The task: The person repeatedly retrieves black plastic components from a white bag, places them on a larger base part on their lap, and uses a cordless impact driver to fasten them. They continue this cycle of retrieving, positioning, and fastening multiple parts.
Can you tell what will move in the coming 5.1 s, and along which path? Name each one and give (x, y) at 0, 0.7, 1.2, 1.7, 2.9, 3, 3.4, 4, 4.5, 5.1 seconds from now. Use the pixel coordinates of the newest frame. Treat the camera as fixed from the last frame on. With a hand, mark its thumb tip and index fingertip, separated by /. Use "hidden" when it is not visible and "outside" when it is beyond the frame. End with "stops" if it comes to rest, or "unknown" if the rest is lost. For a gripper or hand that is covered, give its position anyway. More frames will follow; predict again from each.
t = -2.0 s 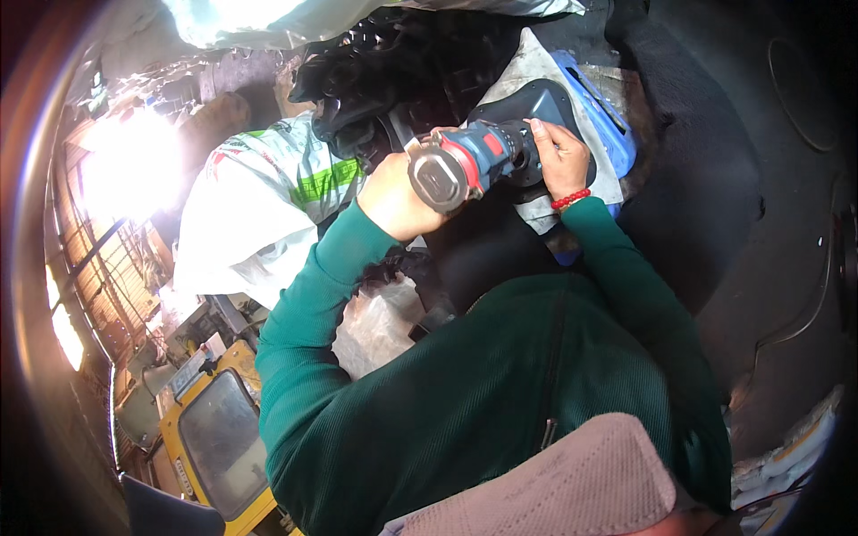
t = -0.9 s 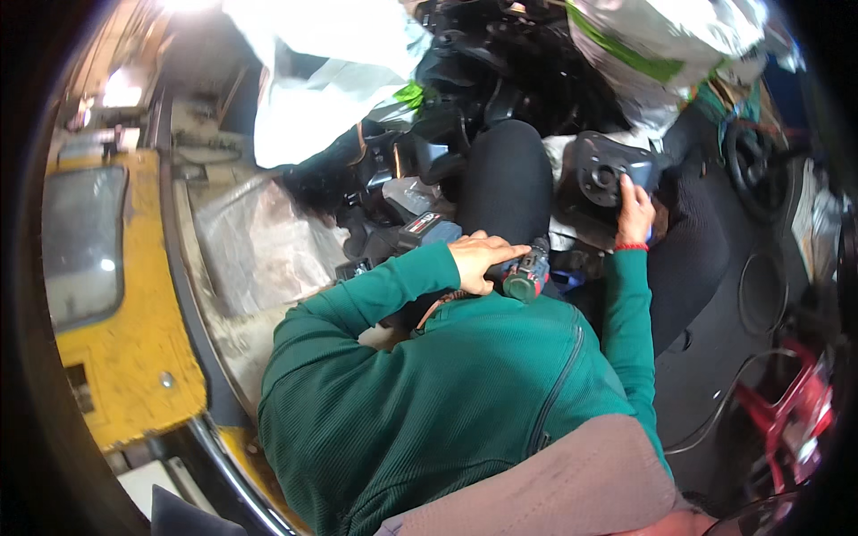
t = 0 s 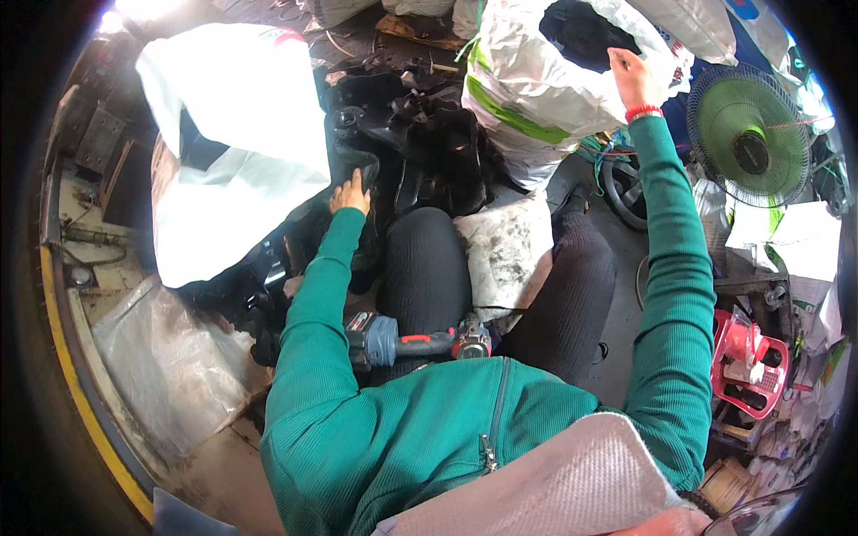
blue and red cordless driver: (418, 343) (418, 343) (418, 343) (418, 343) (418, 343) (418, 343) (418, 343) (454, 340) (457, 282) (449, 295)
black plastic horn base: hidden hidden hidden (186, 141) (509, 265) (503, 262) (504, 265) (523, 263) stops
round black plastic flange: hidden hidden (696, 115) (707, 248) (514, 249) (508, 247) (510, 251) (518, 255) stops
handful of small metal screws: hidden hidden hidden hidden hidden hidden hidden (541, 296) (523, 282) (520, 300)
left hand: (368, 193)/(357, 172) (221, 139)/(216, 150) (217, 114)/(214, 125) (155, 128)/(143, 134) (496, 244)/(481, 221) (497, 246)/(482, 225) (492, 243)/(489, 227) (439, 353)/(454, 314) (464, 322)/(458, 300) (455, 337)/(456, 306)
right hand: (608, 52)/(608, 48) (596, 41)/(604, 36) (711, 123)/(709, 119) (714, 275)/(718, 256) (523, 241)/(521, 247) (523, 241)/(526, 246) (523, 253)/(527, 258) (546, 274)/(538, 259) (532, 285)/(521, 276) (528, 300)/(515, 298)

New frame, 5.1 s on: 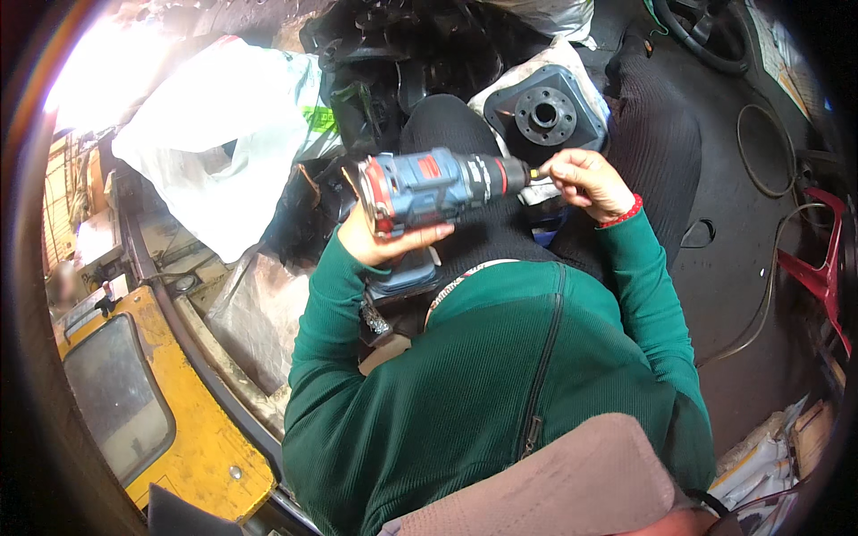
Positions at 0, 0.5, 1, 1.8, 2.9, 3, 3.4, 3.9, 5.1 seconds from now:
blue and red cordless driver: (426, 188) (426, 162) (435, 135) (432, 120) (460, 110) (464, 110) (476, 108) (453, 138) (486, 238)
left hand: (441, 235)/(438, 198) (452, 200)/(437, 161) (461, 163)/(447, 127) (456, 151)/(444, 114) (476, 129)/(471, 97) (477, 131)/(471, 95) (487, 131)/(478, 100) (462, 186)/(458, 138) (566, 145)/(554, 86)
right hand: (555, 169)/(543, 170) (594, 117)/(583, 124) (557, 101)/(565, 121) (550, 92)/(558, 114) (553, 102)/(566, 120) (554, 103)/(566, 120) (558, 108)/(566, 123) (568, 99)/(563, 110) (573, 109)/(574, 128)

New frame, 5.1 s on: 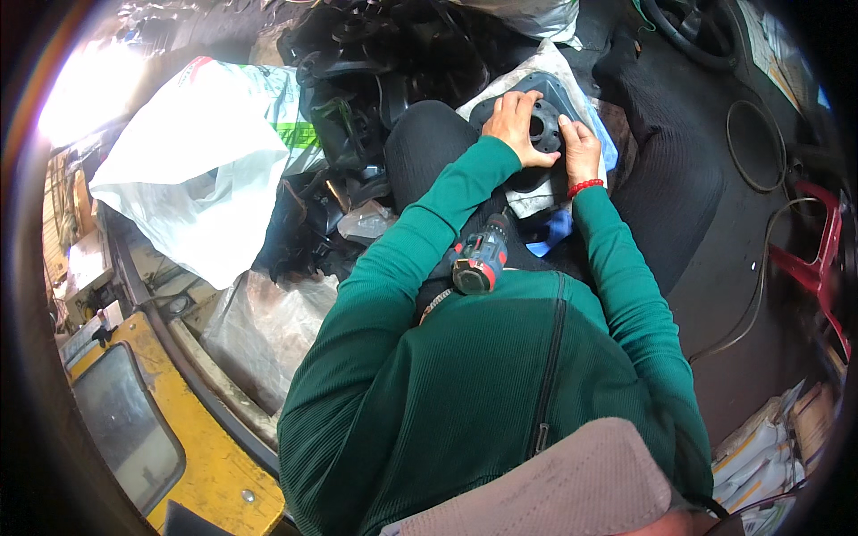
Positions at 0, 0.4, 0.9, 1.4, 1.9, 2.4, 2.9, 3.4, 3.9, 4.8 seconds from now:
blue and red cordless driver: (479, 257) (479, 257) (429, 237) (451, 226) (424, 225) (442, 222) (466, 171) (481, 184) (486, 163) (473, 210)
round black plastic flange: (539, 127) (532, 124) (532, 127) (532, 127) (532, 127) (532, 127) (527, 130) (524, 134) (521, 130) (532, 126)
handful of small metal screws: hidden (600, 159) (570, 182) (555, 192) (554, 206) (540, 210) hidden hidden hidden (561, 184)
left hand: (553, 156)/(540, 96) (452, 236)/(467, 177) (451, 272)/(453, 219) (470, 265)/(462, 202) (447, 267)/(434, 225) (456, 253)/(450, 197) (469, 208)/(464, 159) (461, 209)/(470, 170) (484, 197)/(479, 164) (488, 249)/(487, 192)
right hand: (560, 118)/(561, 137) (603, 141)/(595, 128) (578, 161)/(554, 146) (563, 163)/(529, 153) (544, 175)/(531, 162) (532, 175)/(514, 168) (548, 143)/(544, 149) (544, 147)/(539, 156) (540, 144)/(535, 157) (568, 163)/(543, 148)

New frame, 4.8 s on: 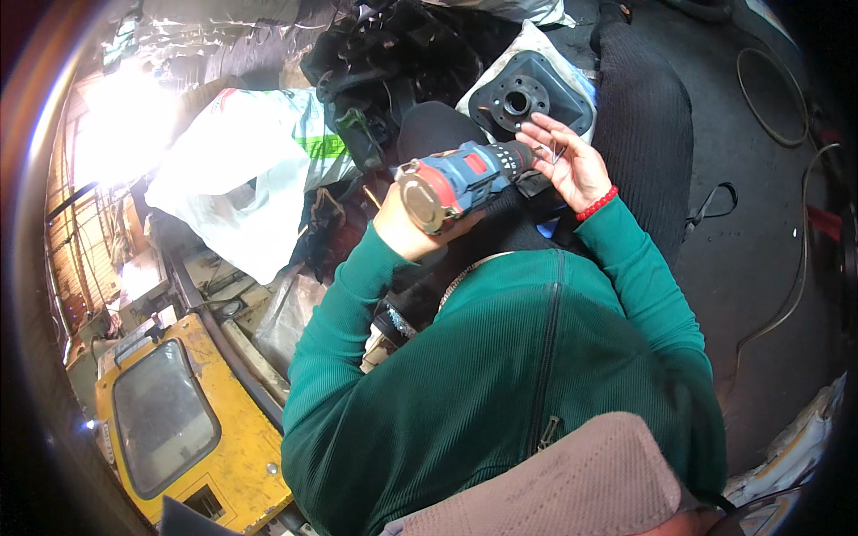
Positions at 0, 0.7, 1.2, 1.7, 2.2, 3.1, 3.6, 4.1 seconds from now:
blue and red cordless driver: (453, 182) (478, 193) (472, 136) (493, 125) (497, 122) (461, 174) (454, 175) (468, 203)
handful of small metal screws: (555, 153) (552, 164) (537, 153) hidden hidden (551, 158) (537, 161) hidden
left hand: (475, 218)/(466, 165) (479, 217)/(472, 162) (486, 167)/(476, 122) (483, 144)/(487, 104) (497, 146)/(488, 109) (470, 216)/(474, 176) (460, 213)/(465, 168) (462, 239)/(470, 181)
right hand: (556, 131)/(532, 121) (548, 133)/(537, 133) (539, 121)/(529, 123) (534, 129)/(530, 135) (531, 132)/(531, 143) (543, 165)/(540, 111) (544, 168)/(525, 111) (544, 183)/(509, 128)

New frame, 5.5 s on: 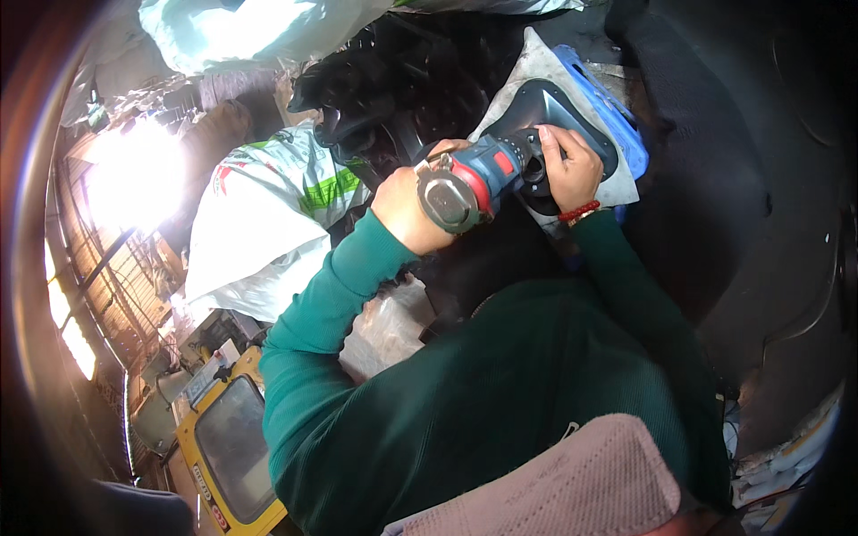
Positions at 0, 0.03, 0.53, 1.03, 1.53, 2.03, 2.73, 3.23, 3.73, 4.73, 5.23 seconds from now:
blue and red cordless driver: (472, 181) (472, 182) (478, 194) (499, 309) stops
black plastic horn base: (550, 131) (549, 132) (548, 129) (503, 176) (346, 179) hidden hidden hidden hidden hidden hidden
round black plastic flange: (532, 161) (533, 162) (541, 147) (546, 162) (337, 159) hidden hidden hidden hidden hidden hidden
black plastic horn base: hidden hidden hidden hidden hidden hidden hidden hidden hidden (303, 172) (299, 264)
round black plastic flange: hidden hidden hidden hidden hidden hidden hidden hidden hidden (651, 78) (673, 119)
left hand: (459, 208)/(456, 174) (459, 213)/(453, 179) (483, 227)/(472, 173) (477, 296)/(453, 244) (343, 162)/(343, 161) (263, 249)/(269, 242) (304, 187)/(297, 192) (304, 204)/(297, 207) (294, 211)/(287, 211) (325, 177)/(306, 179) (300, 292)/(300, 282)
right hand: (545, 130)/(545, 129) (546, 131)/(545, 130) (542, 117)/(549, 116) (549, 136)/(538, 133) (324, 494)/(319, 486) (296, 430)/(266, 420) outside unknown

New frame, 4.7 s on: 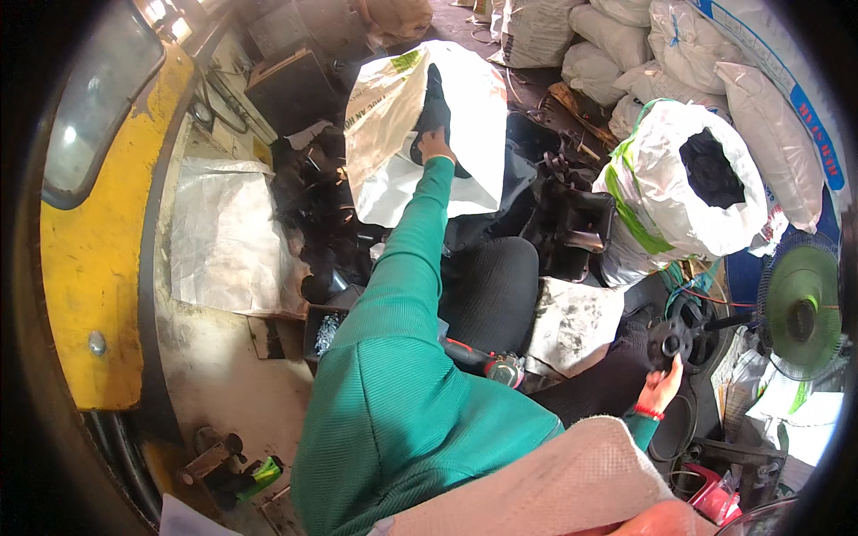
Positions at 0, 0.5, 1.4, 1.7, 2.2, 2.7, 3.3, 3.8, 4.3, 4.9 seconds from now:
black plastic horn base: (434, 118) (400, 135) (564, 330) (564, 331) (586, 324) (573, 332) stops
round black plastic flange: (669, 344) (658, 362) (573, 318) (573, 319) (585, 323) (580, 323) (572, 317) stops
left hand: (436, 143)/(430, 122) (380, 141)/(385, 138) (566, 319)/(569, 295) (562, 317)/(564, 294) (571, 375)/(575, 365) (573, 310)/(573, 309) (569, 304)/(567, 293) (558, 300)/(556, 296) stops
right hand: (675, 353)/(670, 353) (659, 383)/(665, 368) (588, 318)/(592, 318) (591, 318)/(594, 319) (596, 348)/(586, 334) (605, 329)/(610, 323) (593, 325)/(592, 319) (583, 322)/(581, 317) (581, 322)/(582, 323) (585, 325)/(583, 324)

